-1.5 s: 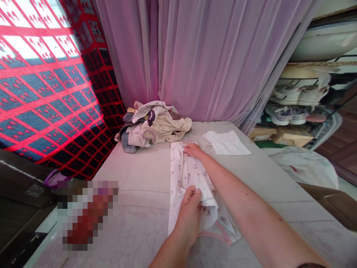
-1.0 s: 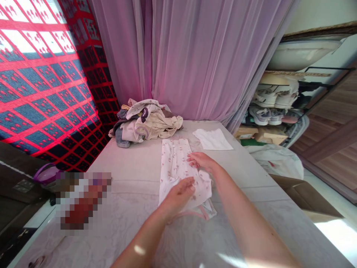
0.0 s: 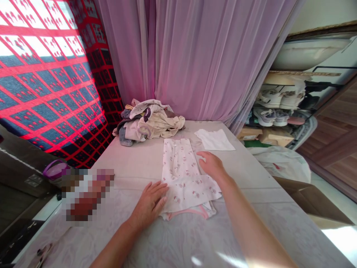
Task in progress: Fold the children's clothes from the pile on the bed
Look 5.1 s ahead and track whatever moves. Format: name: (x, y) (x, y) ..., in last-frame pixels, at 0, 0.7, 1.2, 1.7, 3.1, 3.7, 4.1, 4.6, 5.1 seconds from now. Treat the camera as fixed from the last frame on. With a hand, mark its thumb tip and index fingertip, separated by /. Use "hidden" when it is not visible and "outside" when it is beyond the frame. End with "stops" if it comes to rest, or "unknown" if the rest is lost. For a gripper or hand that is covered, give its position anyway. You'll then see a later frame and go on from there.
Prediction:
white patterned child's shirt with pink collar: (183, 173) (177, 172) (175, 173) (177, 174) (178, 177) (183, 171) stops
left hand: (166, 200)/(170, 191) (175, 211)/(178, 188) (177, 212)/(178, 189) (176, 211)/(175, 186) unknown
right hand: (201, 161)/(195, 156) (166, 140)/(166, 140) (164, 138)/(165, 136) (159, 151)/(162, 144) (152, 148)/(152, 143) (222, 172)/(221, 176) (226, 181)/(223, 173) (237, 177)/(233, 171) (237, 177)/(244, 169)

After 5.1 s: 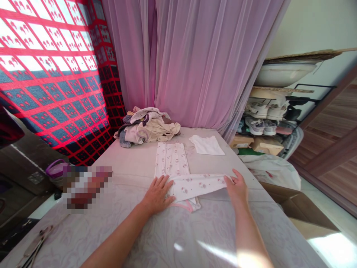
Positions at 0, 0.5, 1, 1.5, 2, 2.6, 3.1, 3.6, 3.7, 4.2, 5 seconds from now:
left hand: (174, 198)/(172, 182) (173, 199)/(172, 180) (167, 189)/(170, 180) (166, 190)/(170, 180) (169, 191)/(173, 185) (165, 190)/(170, 185) (169, 192)/(172, 181) (168, 192)/(172, 181) (167, 190)/(171, 179) (166, 188)/(173, 181) (178, 189)/(180, 181)
right hand: (223, 177)/(231, 171) (227, 185)/(228, 176) (186, 198)/(180, 197) (185, 201)/(183, 206) (184, 188)/(180, 184) (175, 175)/(178, 178) (178, 175)/(179, 178) (178, 187)/(177, 190) (179, 188)/(180, 193) (178, 194)/(180, 200) (222, 180)/(226, 178)

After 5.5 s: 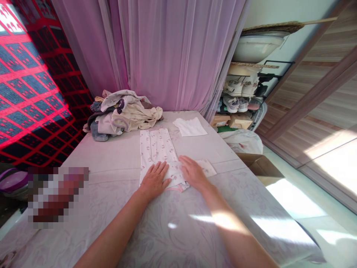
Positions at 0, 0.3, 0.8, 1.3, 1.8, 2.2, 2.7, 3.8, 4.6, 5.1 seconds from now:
white patterned child's shirt with pink collar: (161, 156) (161, 155) (161, 156) (163, 158) (162, 157) (161, 158) (160, 159) (157, 159) stops
left hand: (170, 179)/(169, 166) (171, 181)/(168, 166) (170, 179)/(172, 169) (173, 188)/(175, 177) (160, 178)/(164, 177) (155, 184)/(158, 173) (153, 189)/(154, 171) (146, 183)/(151, 181) (145, 187)/(152, 173) (146, 185)/(153, 176)
right hand: (184, 166)/(179, 159) (179, 173)/(177, 163) (201, 169)/(199, 160) (182, 182)/(180, 183) (179, 180)/(177, 179) (172, 183)/(170, 183) (162, 197)/(157, 185) (193, 137)/(198, 133) (147, 135)/(144, 135) (145, 138)/(143, 135)

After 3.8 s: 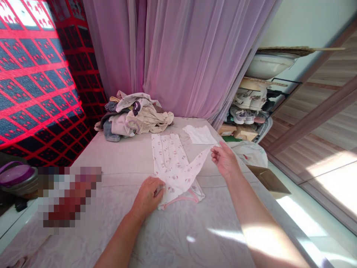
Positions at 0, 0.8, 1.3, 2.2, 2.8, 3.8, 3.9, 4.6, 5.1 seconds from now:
left hand: (162, 189)/(165, 187) (160, 193)/(167, 179) (161, 192)/(168, 182) (162, 196)/(169, 184) (161, 196)/(168, 186) (156, 188)/(162, 181) (158, 189)/(164, 184) (171, 202)/(171, 185) (167, 209)/(170, 196)
right hand: (213, 147)/(216, 143) (159, 139)/(157, 139) (157, 141)/(155, 138) (150, 150)/(152, 143) (158, 168)/(156, 158) (162, 209)/(156, 194) (162, 214)/(156, 199) (175, 185)/(174, 173) (171, 182)/(170, 170)

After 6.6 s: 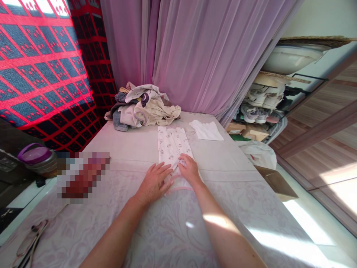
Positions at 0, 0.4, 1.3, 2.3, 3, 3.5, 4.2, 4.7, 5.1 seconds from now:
left hand: (172, 182)/(173, 175) (174, 187)/(176, 176) (157, 192)/(162, 191) (159, 180)/(162, 180) (161, 134)/(158, 140) (158, 134)/(157, 136) (173, 159)/(169, 148) (165, 151)/(162, 145) (167, 146)/(162, 138)
right hand: (179, 164)/(177, 159) (178, 162)/(177, 161) (206, 190)/(195, 184) (205, 179)/(197, 180) (195, 135)/(192, 139) (185, 133)/(183, 135) (175, 150)/(176, 144) (173, 156)/(172, 149) (173, 144)/(177, 138)

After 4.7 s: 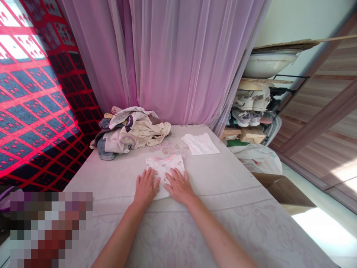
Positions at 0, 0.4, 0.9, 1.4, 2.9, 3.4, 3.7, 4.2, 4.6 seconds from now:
white patterned child's shirt with pink collar: (165, 176) (164, 181) (167, 176) (167, 179) (166, 190) (168, 191) (167, 190) stops
left hand: (157, 178)/(154, 169) (160, 170)/(154, 160) (152, 179)/(147, 174) (148, 197)/(147, 201) (162, 193)/(160, 182) (164, 181)/(157, 168) (162, 179)/(159, 168) (156, 182)/(154, 172) (151, 186)/(148, 191)
right hand: (165, 184)/(165, 173) (166, 167)/(170, 159) (181, 172)/(183, 167) (187, 188)/(189, 188) (168, 174)/(165, 170) (171, 176)/(174, 166) (169, 178)/(171, 168) (180, 182)/(179, 172) (184, 191)/(185, 193)

